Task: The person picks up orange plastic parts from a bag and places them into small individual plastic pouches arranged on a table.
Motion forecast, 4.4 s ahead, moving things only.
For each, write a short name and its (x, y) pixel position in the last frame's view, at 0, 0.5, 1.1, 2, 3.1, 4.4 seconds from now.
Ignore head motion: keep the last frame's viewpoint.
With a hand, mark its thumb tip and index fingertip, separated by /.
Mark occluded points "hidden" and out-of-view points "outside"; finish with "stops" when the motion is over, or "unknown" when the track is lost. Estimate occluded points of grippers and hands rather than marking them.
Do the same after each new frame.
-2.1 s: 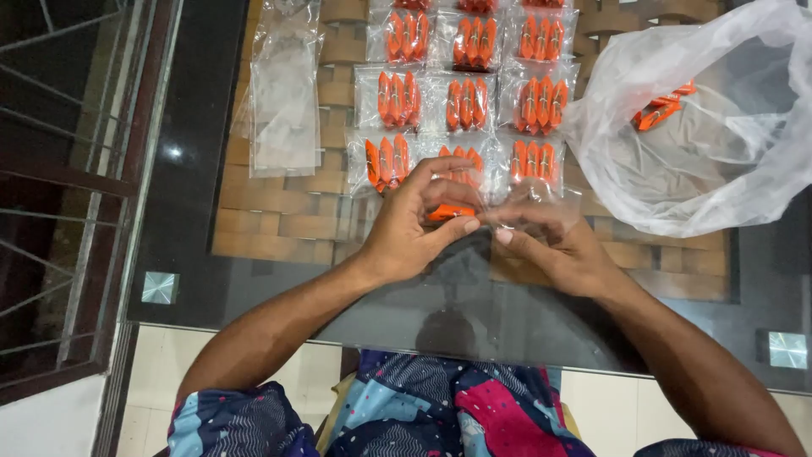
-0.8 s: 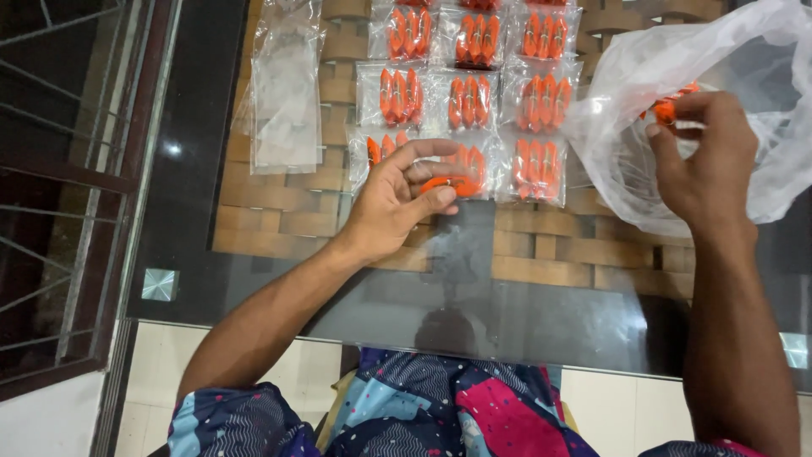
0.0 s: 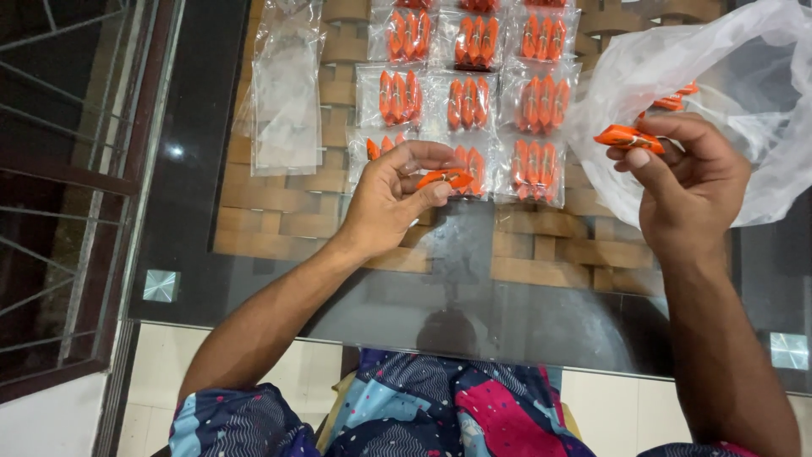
clear plastic pouch: (488, 175) (495, 176) (495, 175) (493, 171) (506, 203) (481, 173)
orange plastic clip: (443, 180) (449, 185) (446, 182) (437, 172) (455, 198) (434, 183)
orange plastic clip: (629, 140) (590, 159) (575, 165) (533, 174) (457, 188) (428, 164)
left hand: (451, 188)/(452, 158) (451, 190)/(456, 157) (451, 189)/(455, 158) (442, 177)/(433, 148) (459, 204)/(465, 165) (428, 166)/(430, 150)
right hand: (633, 151)/(647, 127) (607, 157)/(613, 138) (605, 162)/(605, 159) (574, 200)/(564, 178) (512, 260)/(492, 205) (652, 136)/(658, 107)

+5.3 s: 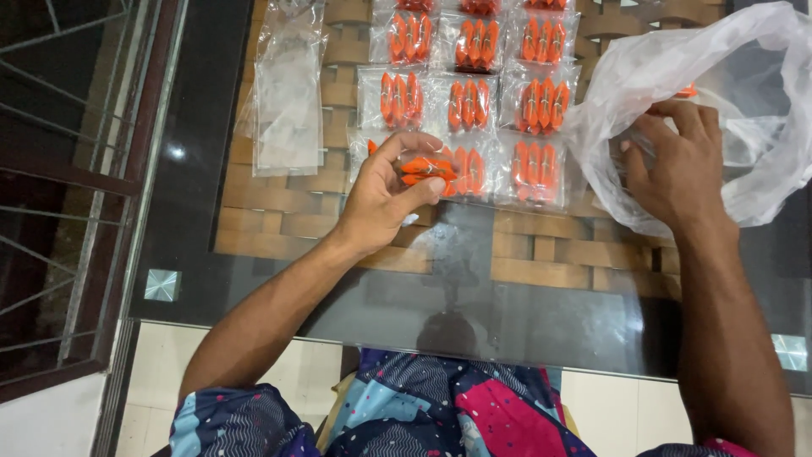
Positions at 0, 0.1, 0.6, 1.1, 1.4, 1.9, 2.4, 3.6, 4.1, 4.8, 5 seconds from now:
orange plastic clip: (426, 182) (427, 181) (416, 183) (403, 182) (407, 180) (406, 181) (421, 188) (419, 179) (416, 177) (426, 184) (428, 185)
orange plastic clip: (428, 166) (428, 166) (418, 171) (409, 168) (413, 166) (413, 167) (425, 173) (416, 162) (412, 159) (420, 166) (422, 167)
orange plastic clip: (656, 119) (657, 120) (661, 123) (639, 136) (613, 151) (575, 170) (549, 168) (564, 190) (599, 198) (608, 168) (612, 165)
left hand: (442, 181)/(439, 154) (442, 180)/(440, 148) (443, 183)/(429, 152) (439, 173)/(423, 155) (440, 173)/(427, 150) (440, 171)/(430, 154) (444, 177)/(441, 156) (435, 165)/(433, 155) (429, 163)/(427, 150) (437, 171)/(432, 154) (440, 174)/(434, 155)
right hand: (634, 148)/(632, 125) (647, 149)/(633, 140) (653, 121)/(663, 120) (645, 140)/(651, 125) (623, 157)/(635, 140) (586, 172)/(587, 158) (570, 175)/(577, 168) (576, 194)/(565, 162) (619, 204)/(588, 177) (617, 180)/(612, 157) (619, 172)/(614, 130)

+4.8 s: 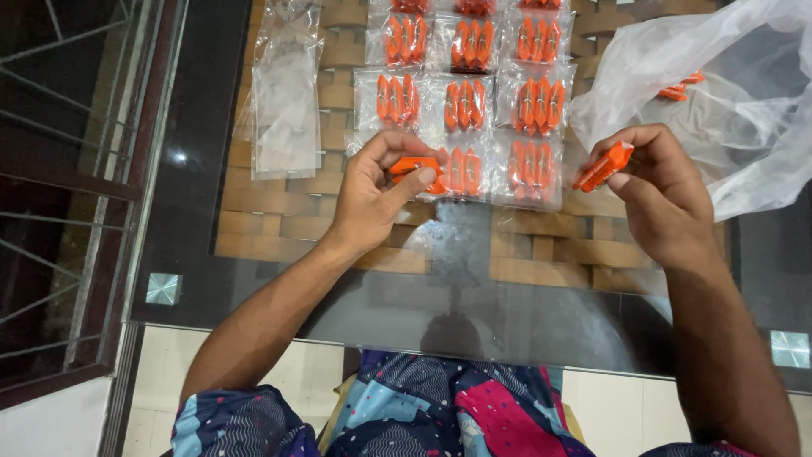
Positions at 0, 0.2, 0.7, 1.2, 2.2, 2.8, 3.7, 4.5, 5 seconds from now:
clear plastic pouch: (472, 173) (471, 173) (472, 173) (472, 172) (473, 172) (484, 176) (507, 206) (504, 206) (498, 207)
orange plastic clip: (421, 184) (423, 186) (424, 187) (421, 183) (425, 182) (432, 190) (458, 217) stops
orange plastic clip: (415, 166) (417, 168) (418, 168) (415, 166) (417, 166) (429, 175) (446, 200) stops
orange plastic clip: (604, 166) (607, 162) (615, 151) (604, 149) (579, 158) (535, 180) (465, 193) (459, 197) (455, 196)
left hand: (432, 171)/(427, 155) (435, 174)/(429, 156) (433, 173)/(426, 157) (431, 170)/(423, 154) (435, 169)/(427, 155) (445, 179)/(438, 163) (468, 211)/(465, 174) (465, 217)/(460, 184) (472, 215)/(467, 186)
right hand: (613, 177)/(607, 155) (615, 170)/(609, 128) (615, 166)/(629, 157) (615, 169)/(626, 149) (599, 166)/(613, 157) (568, 182)/(564, 170) (530, 262)/(508, 199) (528, 271)/(497, 183) (527, 265)/(498, 184)

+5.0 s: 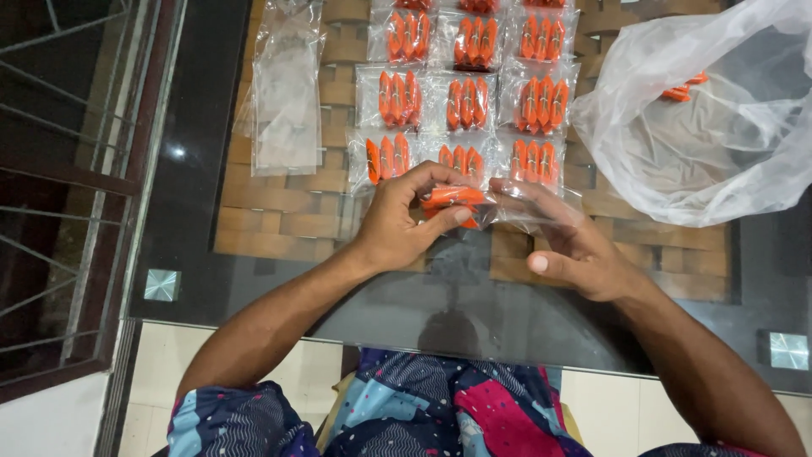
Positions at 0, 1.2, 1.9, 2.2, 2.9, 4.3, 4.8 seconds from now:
clear plastic pouch: (500, 206) (494, 221) (490, 220) (491, 222) (493, 219) (491, 206) (491, 207)
orange plastic clip: (461, 220) (504, 231) (501, 234) (499, 237) (502, 232) (505, 216) (505, 218)
orange plastic clip: (447, 203) (487, 226) (486, 234) (486, 237) (488, 233) (491, 211) (491, 215)
orange plastic clip: (457, 194) (473, 221) (472, 235) (472, 240) (475, 233) (477, 208) (477, 211)
left hand: (474, 213)/(469, 184) (488, 240)/(483, 202) (481, 227)/(481, 218) (482, 232)/(480, 220) (476, 218)/(480, 210) (461, 200)/(466, 175) (464, 207)/(469, 187)
right hand: (528, 265)/(501, 182) (491, 254)/(498, 212) (500, 235)/(518, 241) (503, 229)/(507, 236) (511, 233)/(519, 226) (511, 226)/(521, 201) (506, 231)/(516, 190)

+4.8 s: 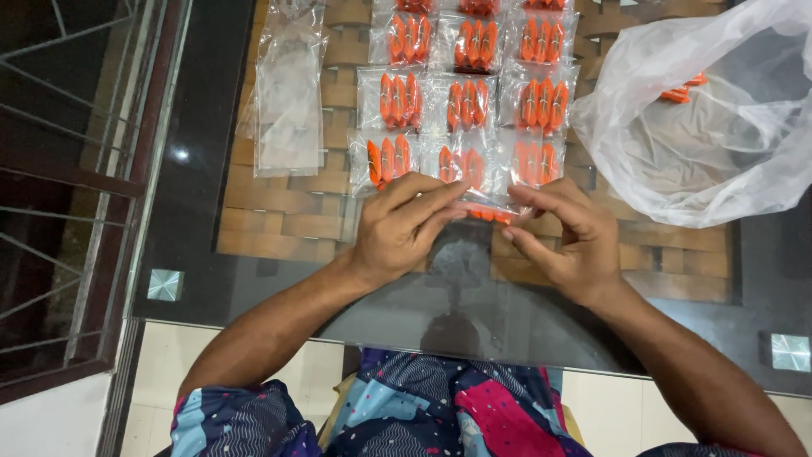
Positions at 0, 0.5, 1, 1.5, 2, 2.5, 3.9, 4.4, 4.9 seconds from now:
clear plastic pouch: (488, 207) (487, 217) (493, 202) (509, 172) hidden hidden hidden hidden hidden
orange plastic clip: (502, 217) (498, 224) (511, 212) (533, 168) hidden hidden hidden hidden hidden
orange plastic clip: (488, 215) (482, 222) (496, 213) (516, 171) hidden hidden hidden hidden hidden
orange plastic clip: (475, 211) (465, 219) (480, 211) (499, 171) hidden hidden hidden hidden hidden
clear plastic pouch: (289, 108) (289, 108) (289, 108) (289, 108) (289, 108) (289, 108) (289, 108) (286, 102) (276, 97)
left hand: (462, 206)/(467, 187) (460, 206)/(458, 199) (475, 229)/(460, 165) (465, 204)/(448, 152) (460, 206)/(454, 169) (460, 212)/(458, 192) (315, 110)/(274, 65) (297, 115)/(282, 98) (285, 99)/(276, 88)
right hand: (504, 231)/(514, 189) (491, 242)/(507, 201) (518, 217)/(532, 174) (535, 185)/(557, 137) outside outside (556, 236)/(553, 233) (652, 173)/(646, 176) (624, 184)/(617, 186)

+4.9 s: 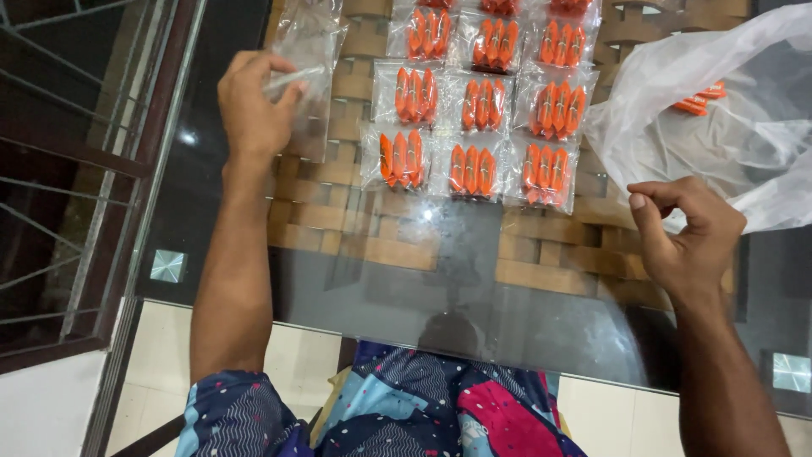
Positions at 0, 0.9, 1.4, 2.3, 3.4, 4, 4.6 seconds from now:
clear plastic pouch: (294, 84) (526, 205) (525, 203) (507, 199) (507, 190) (536, 227) (535, 224)
left hand: (302, 87)/(294, 75) (520, 188)/(498, 139) (510, 224)/(512, 207) (515, 211)/(488, 215) (517, 222)/(491, 168) (513, 209)/(513, 154) (503, 196)/(502, 168)
right hand: (640, 192)/(633, 194) (500, 252)/(507, 195) (534, 204)/(531, 196) (519, 230)/(531, 202) (512, 228)/(535, 219) (559, 228)/(543, 220) (578, 198)/(572, 189)

